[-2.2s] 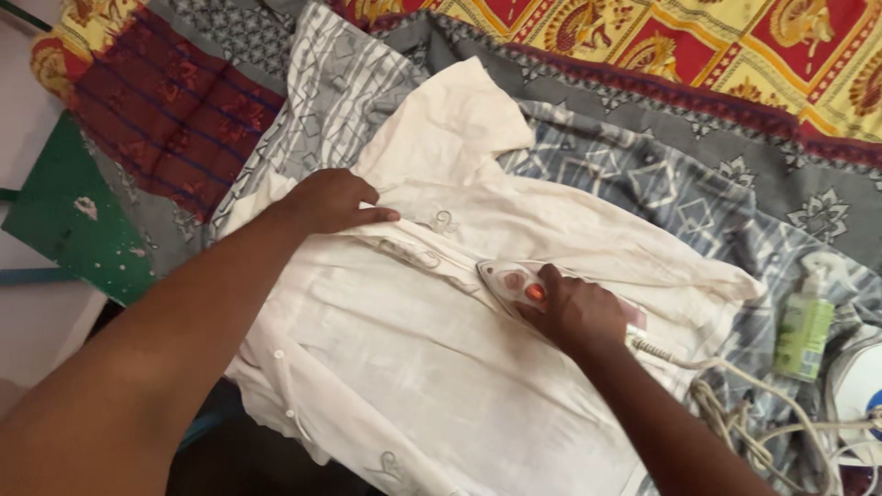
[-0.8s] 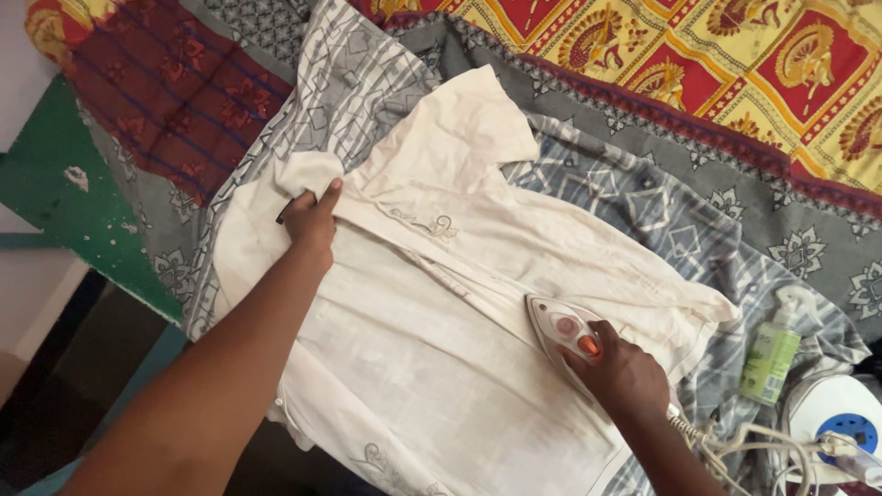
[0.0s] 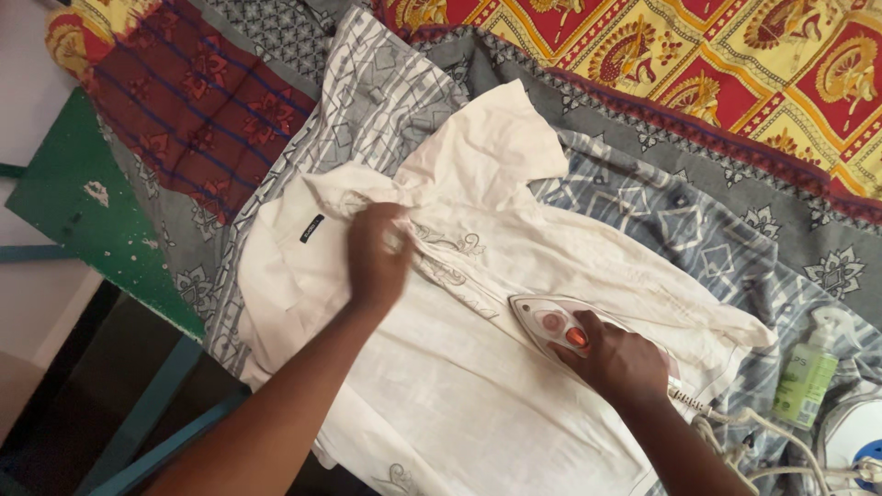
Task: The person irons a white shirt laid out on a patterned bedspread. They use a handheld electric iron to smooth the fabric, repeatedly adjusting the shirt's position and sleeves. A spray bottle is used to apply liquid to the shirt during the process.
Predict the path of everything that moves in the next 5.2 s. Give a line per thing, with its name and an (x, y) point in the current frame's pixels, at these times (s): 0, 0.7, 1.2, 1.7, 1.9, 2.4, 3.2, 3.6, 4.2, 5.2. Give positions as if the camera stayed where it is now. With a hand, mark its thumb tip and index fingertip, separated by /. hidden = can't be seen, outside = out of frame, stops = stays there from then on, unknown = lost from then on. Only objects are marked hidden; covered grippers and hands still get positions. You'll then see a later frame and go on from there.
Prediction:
white and orange electric iron: (582, 342) (617, 373) (686, 451) (671, 427) (656, 392) (643, 379) (599, 351) (547, 303) (510, 267) (473, 232)
white embroidered short-sleeved shirt: (482, 314) (480, 319) (483, 311) (482, 305) (505, 317) (495, 320) (483, 311) (488, 312) (486, 305) (473, 302)
left hand: (408, 235)/(401, 213) (479, 256)/(474, 246) (473, 253)/(481, 245) (536, 361)/(544, 333) (522, 305)/(501, 281) (360, 193)/(337, 182) (348, 163)/(344, 157) (414, 213)/(402, 198) (405, 206)/(381, 161) (389, 168)/(360, 169)
right hand: (553, 349)/(579, 317) (589, 375)/(622, 352) (663, 448)/(695, 421) (640, 430)/(671, 396) (632, 399)/(659, 369) (617, 390)/(644, 356) (575, 355)/(604, 329) (519, 313)/(548, 286) (481, 276)/(509, 247) (444, 241)/(476, 220)

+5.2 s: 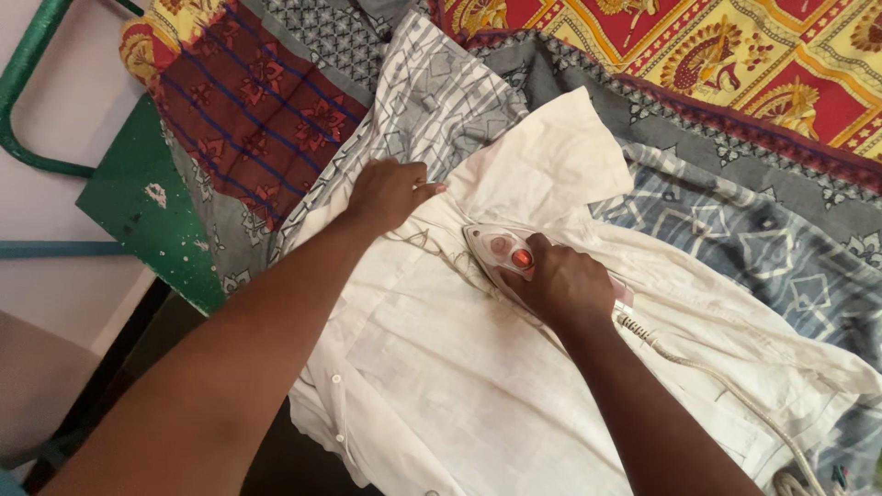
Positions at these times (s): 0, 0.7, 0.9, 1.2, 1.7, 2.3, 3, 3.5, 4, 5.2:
white and orange electric iron: (531, 267) (493, 248) (477, 241) (456, 228) (451, 223) (471, 195) (495, 246) (461, 235) (465, 233) (498, 244)
white embroidered short-sleeved shirt: (524, 338) (519, 332) (515, 331) (511, 321) (505, 305) (508, 297) (494, 295) (498, 299) (484, 290) (480, 293)
left hand: (444, 191)/(413, 191) (410, 210)/(373, 192) (390, 183)/(376, 189) (385, 167)/(371, 181) (368, 149)/(373, 165) (395, 171)/(388, 170) (380, 179)/(381, 173) (374, 162)/(375, 165) (382, 126)/(369, 114) (365, 181)/(358, 170)
right hand: (500, 275)/(535, 254) (465, 256)/(500, 238) (452, 251)/(486, 224) (438, 243)/(474, 207) (435, 233)/(464, 207) (458, 206)/(489, 171) (478, 251)/(513, 208) (449, 241)/(476, 204) (454, 237)/(483, 203) (488, 255)/(509, 216)

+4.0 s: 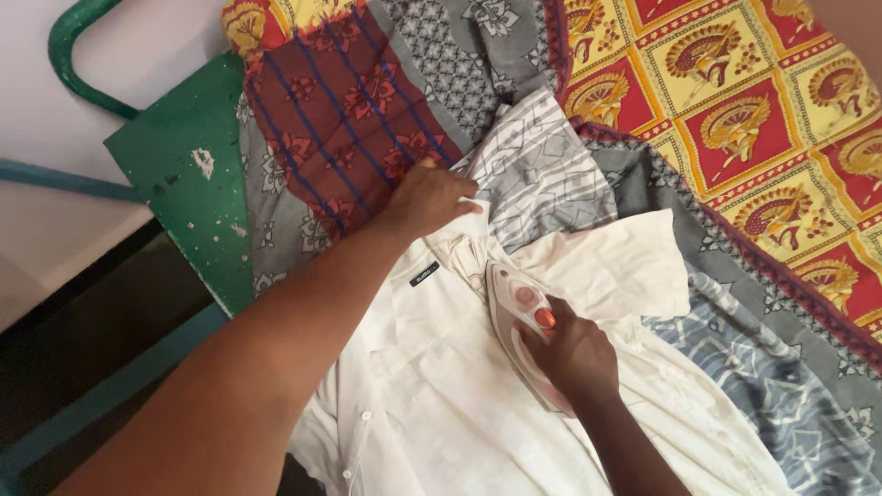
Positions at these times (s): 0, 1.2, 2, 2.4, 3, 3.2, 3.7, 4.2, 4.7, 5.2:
white and orange electric iron: (533, 331) (557, 349) (614, 415) (614, 415) (614, 415) (616, 420) (613, 394) (588, 396) outside outside
white embroidered short-sleeved shirt: (531, 389) (526, 390) (526, 393) (521, 397) (525, 401) (528, 400) (540, 404) (539, 410) (554, 417) (571, 434)
left hand: (483, 205)/(474, 191) (449, 247)/(445, 236) (436, 276)/(443, 265) (482, 252)/(471, 217) (463, 282)/(455, 266) (456, 283)/(447, 263) (444, 285)/(448, 277) (491, 280)/(477, 262) (550, 334)/(552, 323) (535, 348)/(547, 309)
right hand: (517, 329)/(549, 304) (542, 356)/(568, 324) (504, 298)/(498, 281) (477, 345)/(496, 296) (475, 353)/(495, 294) (537, 358)/(569, 314) (610, 396)/(624, 356) (573, 400)/(591, 359) outside/(635, 491) outside/(617, 490)

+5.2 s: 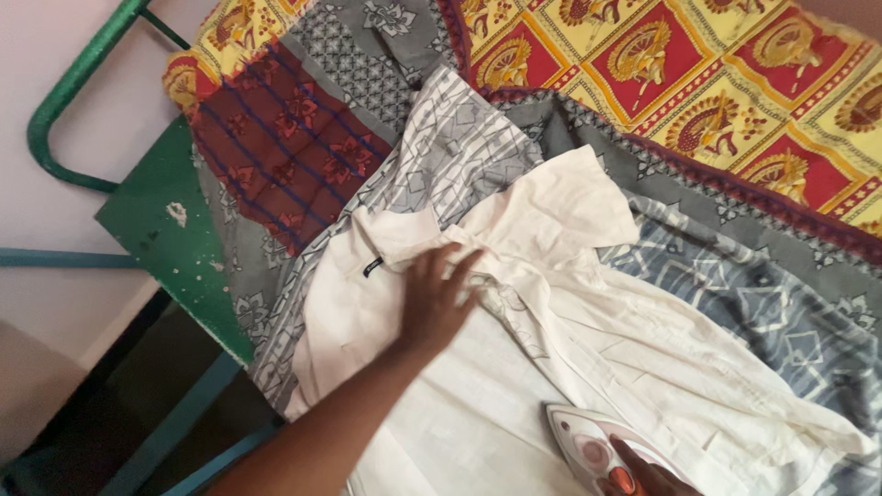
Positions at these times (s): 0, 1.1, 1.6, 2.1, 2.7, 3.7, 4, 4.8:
white and orange electric iron: (613, 462) (457, 250) (453, 254) (450, 253) (414, 242) (445, 304) (446, 281) (442, 271)
white embroidered short-sleeved shirt: (540, 369) (505, 339) (509, 337) (511, 347) (509, 346) (511, 377) stops
left hand: (480, 293)/(479, 252) (381, 232)/(361, 202) (373, 193)/(365, 194) (385, 206)/(372, 190) (380, 194)/(369, 191) (377, 227)/(330, 195) (399, 270)/(334, 200) (391, 278)/(336, 196)
right hand: (596, 458)/(603, 414) (447, 272)/(438, 230) (438, 269)/(441, 228) (433, 267)/(441, 229) (394, 256)/(402, 220) (435, 275)/(473, 258) (445, 241)/(469, 237) (432, 234)/(466, 224)

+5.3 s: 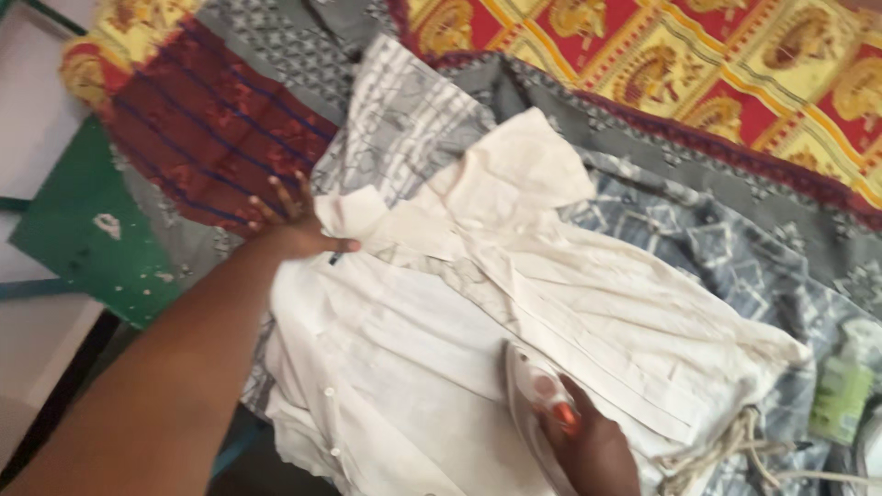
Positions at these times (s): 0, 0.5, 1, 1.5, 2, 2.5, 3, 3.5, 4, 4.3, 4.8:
white and orange electric iron: (549, 413) outside outside outside outside outside outside outside outside outside outside
white embroidered short-sleeved shirt: (496, 324) (496, 324) (512, 346) (521, 344) (527, 347) (542, 364) (551, 379) (553, 386) stops
left hand: (359, 249)/(300, 172) (419, 282)/(406, 267) (423, 256)/(420, 264) (428, 255)/(407, 257) (478, 310)/(455, 274) (412, 318)/(419, 294) (364, 334)/(379, 324) (344, 310)/(310, 311) (420, 412)/(416, 388) (408, 428)/(410, 419) (397, 430)/(396, 422)
right hand: (544, 419)/(569, 380) outside/(623, 491) (682, 438)/(682, 431) (669, 481)/(680, 454) (677, 441)/(684, 422) (695, 487)/(699, 469) outside outside outside outside outside

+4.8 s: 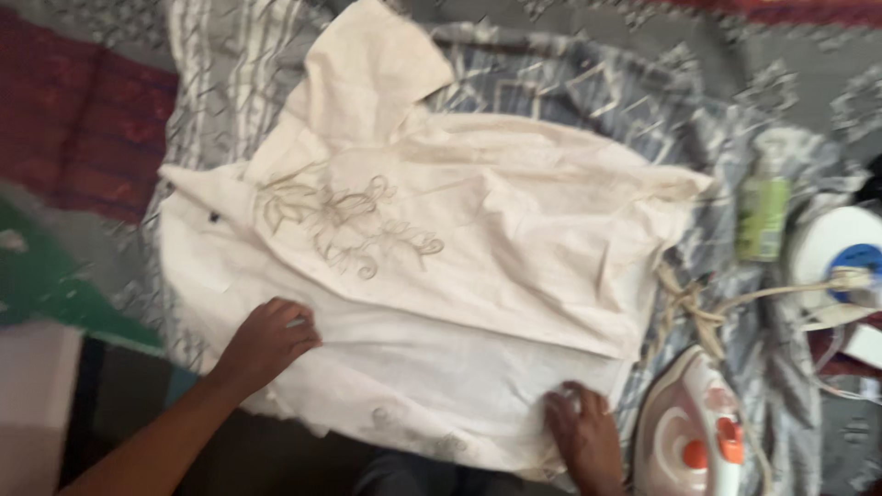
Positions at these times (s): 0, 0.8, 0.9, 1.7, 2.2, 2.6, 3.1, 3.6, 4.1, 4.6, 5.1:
white and orange electric iron: (693, 434) (684, 422) (693, 422) (686, 420) (686, 420) (686, 420) (671, 412) (672, 372) (604, 349) (497, 297) (426, 290)
white embroidered short-sleeved shirt: (427, 265) (427, 265) (427, 265) (465, 250) (460, 246) (461, 234) (426, 246) (426, 246) (426, 246) (413, 264) (407, 256)
left hand: (315, 344)/(313, 337) (340, 342)/(328, 333) (358, 342)/(349, 333) (693, 217)/(710, 200) (683, 190)/(686, 181) (716, 150)/(719, 148) (657, 217)/(675, 173) (460, 303)/(446, 245) (345, 275)/(307, 256) (230, 252)/(229, 269) (195, 258)/(215, 250)
right hand: (549, 415)/(549, 394) (640, 411)/(659, 398) (647, 417)/(672, 399) (643, 339)/(670, 335) (648, 356)/(653, 363) (668, 333)/(663, 347) (715, 406)/(765, 404) (689, 379)/(732, 348) (576, 376)/(589, 333) (453, 332)/(460, 287) (354, 325)/(372, 285)

